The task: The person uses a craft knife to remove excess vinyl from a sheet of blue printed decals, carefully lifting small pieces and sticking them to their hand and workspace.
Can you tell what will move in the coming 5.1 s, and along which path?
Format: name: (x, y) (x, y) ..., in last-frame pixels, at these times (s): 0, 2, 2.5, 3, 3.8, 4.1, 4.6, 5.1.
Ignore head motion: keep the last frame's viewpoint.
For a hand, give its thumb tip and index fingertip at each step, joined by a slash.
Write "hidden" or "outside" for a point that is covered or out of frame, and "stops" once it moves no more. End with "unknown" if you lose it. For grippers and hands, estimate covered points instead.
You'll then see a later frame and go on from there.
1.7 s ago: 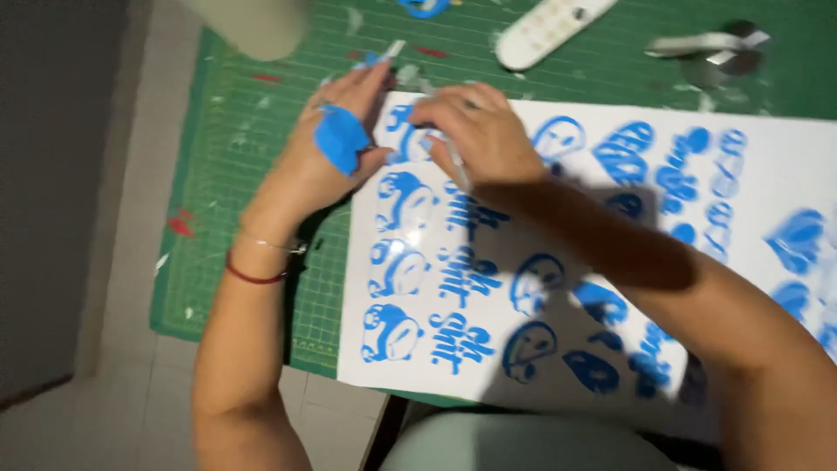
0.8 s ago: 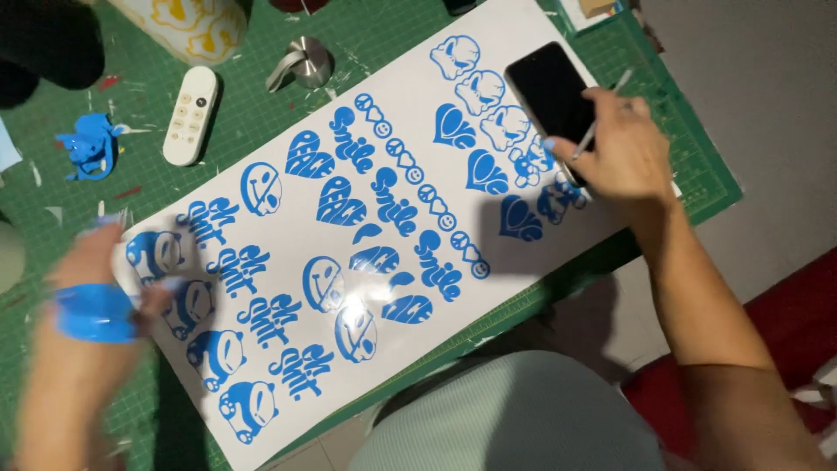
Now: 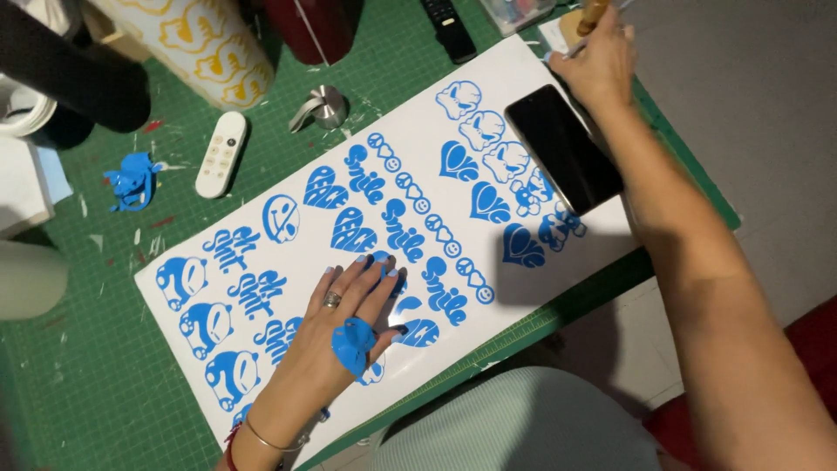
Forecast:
silver craft knife: (585, 39) hidden hidden hidden (496, 80) (409, 129) (247, 221) (234, 204)
white sheet of blue vinyl decals: (399, 242) (407, 249) (401, 247) (392, 255) (432, 213) (435, 220) stops
black smartphone: (565, 149) (565, 149) (565, 149) (529, 143) (483, 136) (485, 145) (420, 178) (420, 178)
left hand: (398, 333)/(395, 274) (390, 344)/(391, 280) (390, 340)/(390, 278) (386, 341)/(387, 281) (416, 306)/(406, 259) (264, 279)/(210, 223) (257, 298)/(189, 233) (243, 287)/(176, 219)

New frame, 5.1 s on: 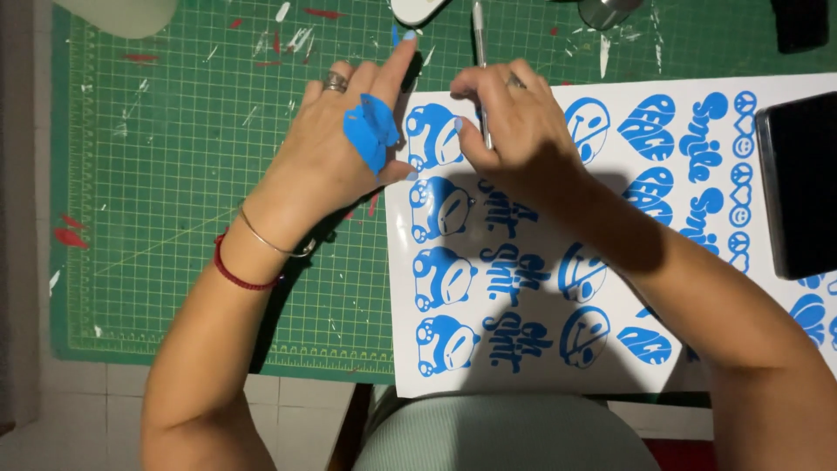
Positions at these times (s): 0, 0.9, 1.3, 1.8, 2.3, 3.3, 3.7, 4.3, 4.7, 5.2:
silver craft knife: (483, 68) (550, 67) (531, 96) (520, 134) (521, 137) (516, 134) (510, 135) stops
white sheet of blue vinyl decals: (641, 238) (622, 224) (610, 216) (599, 207) stops
left hand: (409, 178)/(404, 44) (419, 121)/(395, 20) (418, 116)/(395, 20) (418, 117)/(395, 24) (416, 117)/(393, 25) (411, 116)/(394, 25) (397, 114)/(387, 18) (388, 119)/(395, 22) (385, 120)/(396, 23) (394, 125)/(410, 22)
right hand: (469, 125)/(460, 94) (543, 80)/(528, 110) (505, 73)/(487, 109) (479, 114)/(469, 134) (474, 115)/(467, 127) (471, 111)/(464, 132) (465, 113)/(460, 134) (456, 116)/(452, 130) stops

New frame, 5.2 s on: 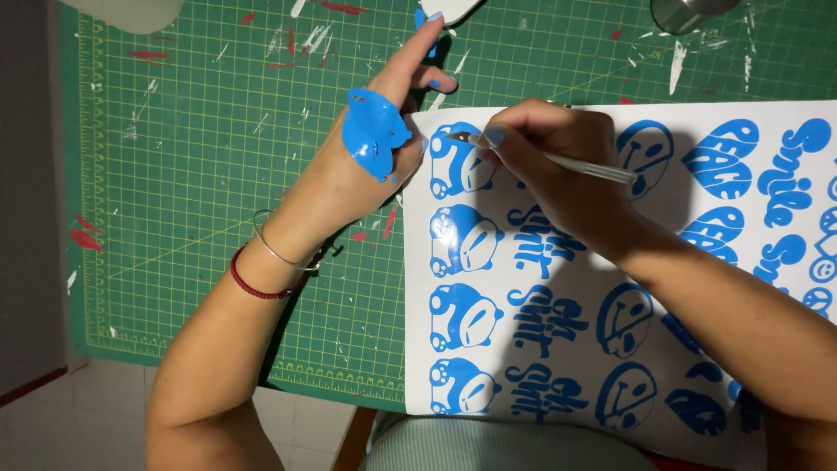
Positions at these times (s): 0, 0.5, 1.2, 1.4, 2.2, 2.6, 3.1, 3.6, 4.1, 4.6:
silver craft knife: (543, 157) (539, 157) (560, 138) (562, 135) (553, 155) (562, 172) (554, 161) (543, 161) (552, 142) (547, 148)
left hand: (411, 138)/(433, 23) (409, 138)/(433, 22) (448, 144)/(452, 89) (439, 122)/(443, 116) (424, 161)/(444, 55) (413, 142)/(440, 40) (414, 138)/(443, 40) (408, 140)/(449, 49) (414, 147)/(451, 40) (413, 147)/(452, 40)
right hand: (488, 132)/(479, 148) (482, 135)/(476, 149) (517, 117)/(499, 138) (520, 113)/(504, 137) (505, 128)/(492, 123) (498, 136)/(487, 161) (491, 134)/(481, 147) (483, 136)/(476, 147) (496, 127)/(486, 147) (487, 127)/(483, 149)

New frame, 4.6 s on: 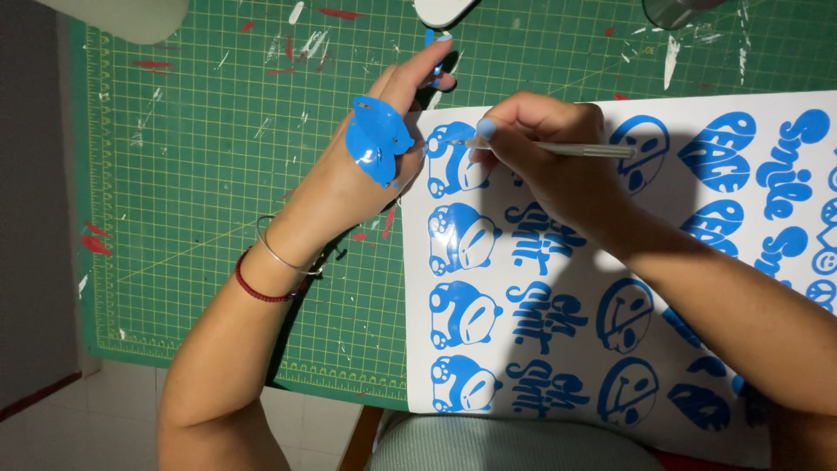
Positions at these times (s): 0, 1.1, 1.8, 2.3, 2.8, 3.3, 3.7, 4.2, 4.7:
silver craft knife: (541, 147) (551, 149) (540, 152) (544, 149) (552, 148) (547, 151) (551, 144) (515, 174) (554, 169)
left hand: (410, 148)/(445, 43) (410, 152)/(438, 45) (434, 147)/(439, 45) (436, 141)/(423, 32) (430, 156)/(429, 56) (437, 142)/(441, 145) (426, 125)/(423, 126) (405, 119)/(401, 57) (411, 128)/(397, 56)
right hand: (481, 127)/(479, 149) (493, 128)/(488, 148) (480, 141)/(482, 156) (486, 139)/(484, 154) (494, 132)/(491, 154) (494, 139)/(486, 157) (504, 132)/(492, 151) (476, 143)/(474, 114) (514, 150)/(483, 112)

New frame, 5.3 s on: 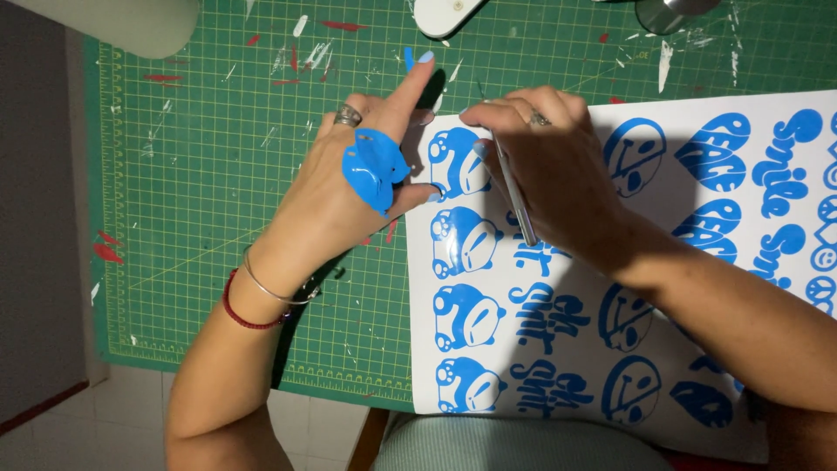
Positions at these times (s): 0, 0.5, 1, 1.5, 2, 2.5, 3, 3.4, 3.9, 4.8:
silver craft knife: (509, 177) (497, 184) (507, 175) (499, 183) (501, 186) (515, 170) (506, 166) (521, 173) (511, 172) (528, 223)
left hand: (430, 196)/(424, 71) (376, 132)/(355, 46) (428, 194)/(406, 63) (422, 166)/(407, 62) (423, 174)/(419, 72) (377, 139)/(368, 54) (407, 149)/(406, 76) (433, 158)/(397, 44) (404, 138)/(396, 48) (421, 159)/(405, 51)
right hand: (491, 141)/(471, 116) (475, 159)/(461, 141) (483, 150)/(466, 127) (471, 156)/(466, 137) (480, 144)/(467, 123) (482, 141)/(476, 119) (474, 152)/(467, 122) (489, 147)/(472, 119) (477, 137)/(471, 114) (473, 195)/(461, 198)

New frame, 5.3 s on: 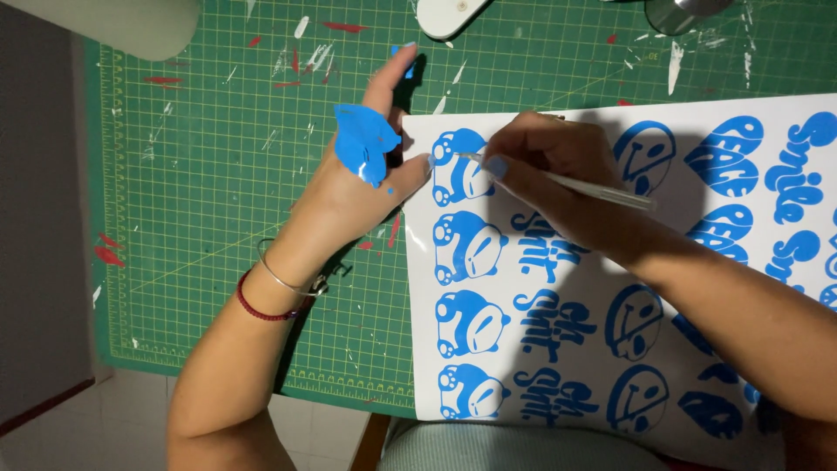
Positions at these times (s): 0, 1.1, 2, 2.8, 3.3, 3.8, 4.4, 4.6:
silver craft knife: (555, 178) (558, 169) (551, 169) (543, 162) (546, 162) (548, 160) (541, 165) (541, 165)

